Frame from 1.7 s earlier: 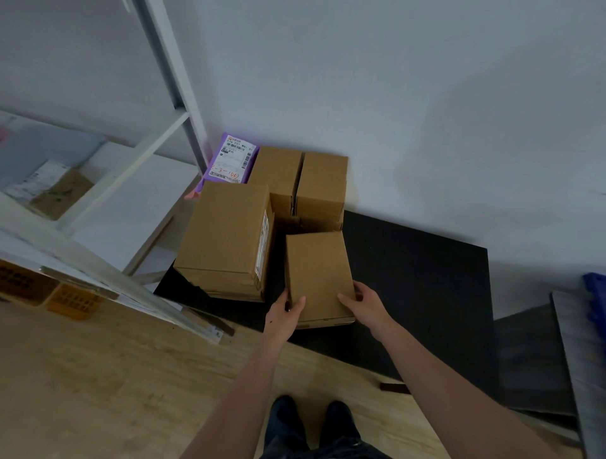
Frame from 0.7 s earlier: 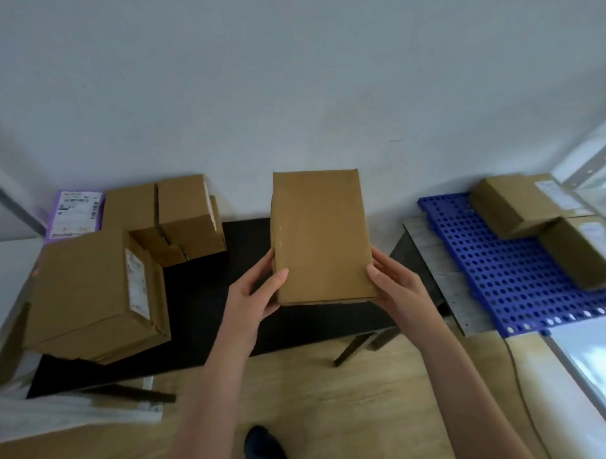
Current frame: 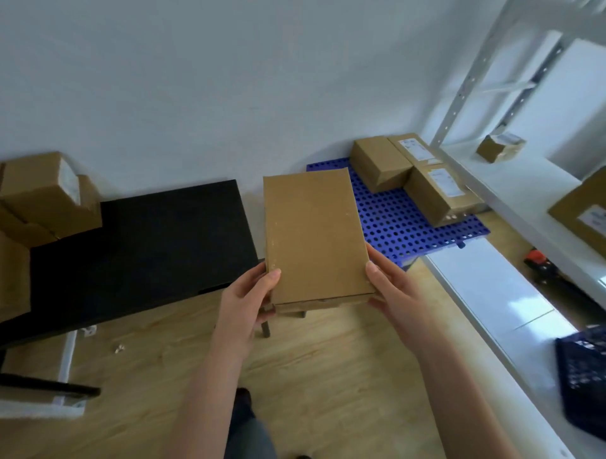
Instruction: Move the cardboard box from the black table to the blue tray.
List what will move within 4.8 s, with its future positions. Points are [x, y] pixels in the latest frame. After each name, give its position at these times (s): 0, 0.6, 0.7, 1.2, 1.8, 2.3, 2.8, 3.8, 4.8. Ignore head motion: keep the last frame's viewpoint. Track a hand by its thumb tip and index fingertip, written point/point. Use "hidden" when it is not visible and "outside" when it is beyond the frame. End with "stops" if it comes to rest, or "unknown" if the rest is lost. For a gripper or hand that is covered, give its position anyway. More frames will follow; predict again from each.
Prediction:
plain brown cardboard box: [315, 238] [406, 215] [409, 207] [406, 201] [392, 211] [382, 219] [382, 217] [388, 214] [387, 202]
left hand: [279, 275]/[278, 261] [408, 218]/[391, 214] [415, 205]/[398, 203] [426, 193]/[414, 189] [423, 197]/[405, 202] [419, 216]/[390, 217] [413, 215]/[391, 212] [419, 209]/[395, 208] [415, 204]/[416, 198]
right hand: [366, 268]/[357, 242] [476, 221]/[469, 209] [481, 208]/[472, 196] [474, 194]/[467, 184] [459, 195]/[450, 191] [440, 206]/[433, 200] [438, 208]/[431, 191] [447, 204]/[446, 190] [433, 186]/[423, 184]

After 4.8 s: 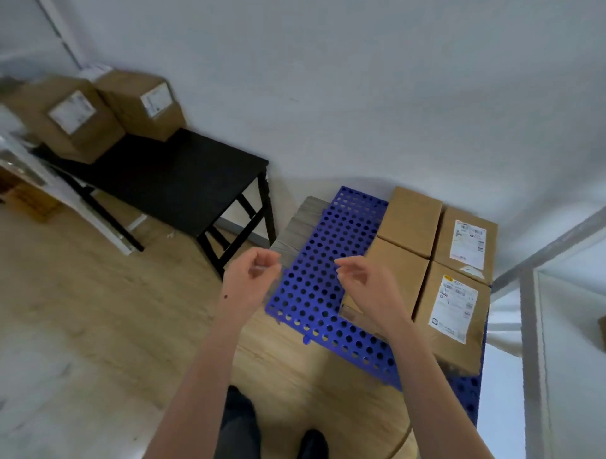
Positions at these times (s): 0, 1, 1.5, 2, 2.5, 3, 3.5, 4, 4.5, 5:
brown cardboard box with side label: [62, 112] [62, 112] [62, 112] [62, 112] [62, 112] [65, 106] [71, 111] [61, 91] [58, 70] [74, 98]
left hand: [278, 268]/[279, 261] [7, 193]/outside [0, 135]/outside outside outside [17, 100]/[15, 82] [22, 100]/[32, 103] [1, 81]/[13, 80] outside/[6, 55] outside/[23, 79]
right hand: [340, 272]/[333, 261] [84, 188]/[67, 175] [72, 138]/[63, 125] [61, 108]/[52, 95] [29, 100]/[24, 84] [42, 108]/[72, 107] [43, 107]/[65, 114] [28, 89]/[54, 95] [19, 76]/[42, 76] [27, 111]/[52, 109]

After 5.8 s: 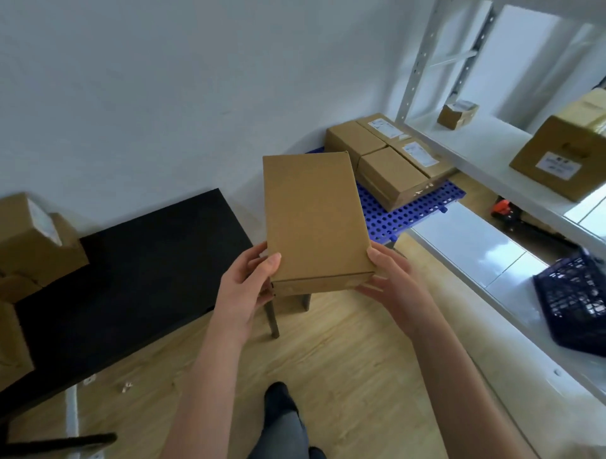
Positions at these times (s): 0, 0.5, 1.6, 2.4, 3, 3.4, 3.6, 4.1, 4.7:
brown cardboard box with side label: [316, 221] [363, 164] [377, 106] [336, 125] [325, 145] [325, 151] stops
left hand: [280, 261]/[275, 242] [335, 174]/[329, 175] [372, 109]/[355, 120] [329, 133]/[319, 134] [315, 154]/[309, 156] [315, 161]/[309, 164] [316, 163]/[310, 165] [330, 159]/[310, 159] [334, 158]/[312, 158]
right hand: [366, 251]/[353, 240] [396, 191]/[389, 186] [410, 110]/[397, 119] [363, 126]/[357, 130] [348, 142]/[343, 142] [346, 150]/[344, 148] [351, 147]/[348, 144] [352, 154]/[351, 141] [356, 154]/[352, 143]

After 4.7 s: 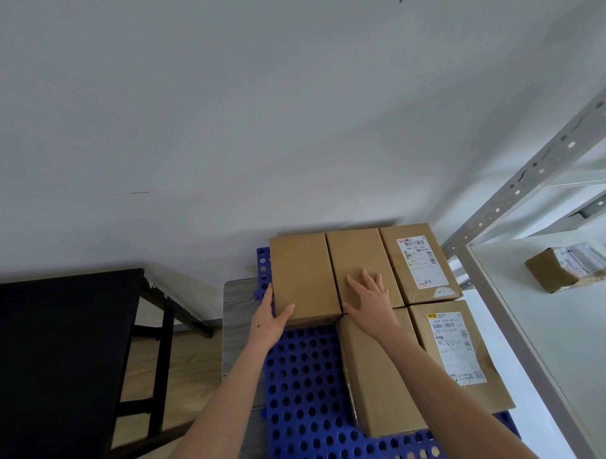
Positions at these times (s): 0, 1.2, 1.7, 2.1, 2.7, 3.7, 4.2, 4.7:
left hand: [296, 304]/[271, 282] [271, 374]/[278, 371] outside outside outside outside outside outside
right hand: [343, 302]/[349, 274] [343, 347]/[329, 339] outside outside outside outside outside outside

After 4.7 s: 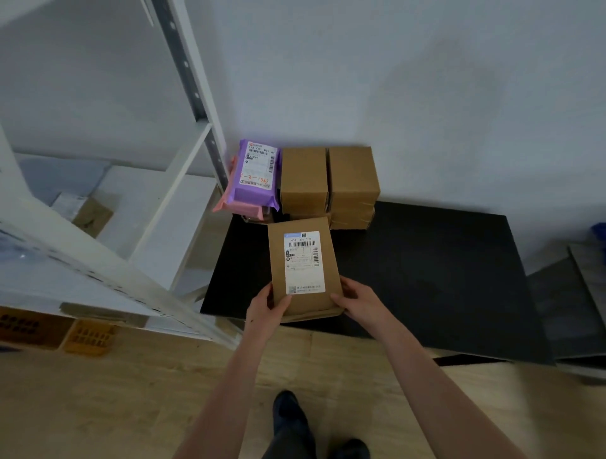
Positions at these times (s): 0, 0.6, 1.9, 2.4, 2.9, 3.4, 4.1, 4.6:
cardboard box with white and blue top label: [305, 268] [444, 285] outside outside outside outside outside outside
left hand: [291, 295]/[275, 279] [432, 333]/[414, 297] outside outside outside outside outside outside
right hand: [330, 297]/[336, 276] [495, 348]/[496, 319] outside outside outside outside outside outside

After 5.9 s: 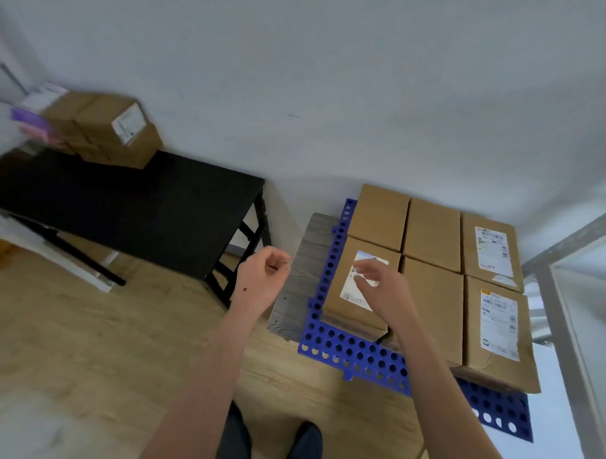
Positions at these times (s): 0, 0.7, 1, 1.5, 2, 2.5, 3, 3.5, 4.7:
small brown cardboard box with side label: [112, 120] [112, 120] [112, 120] [112, 120] [112, 120] [112, 119] [121, 136] [119, 134] [87, 99]
left hand: [289, 266]/[291, 259] [71, 195]/[72, 187] [12, 177]/[11, 168] outside [28, 114]/[27, 106] [66, 124]/[71, 114] [77, 125]/[84, 124] [69, 121]/[78, 119] [13, 79]/[33, 77]
right hand: [357, 277]/[351, 263] [154, 201]/[146, 192] [96, 190]/[90, 180] [72, 145]/[70, 136] [76, 119]/[76, 114] [89, 120]/[109, 111] [107, 126]/[128, 130] [104, 130]/[118, 137] [32, 92]/[67, 96]

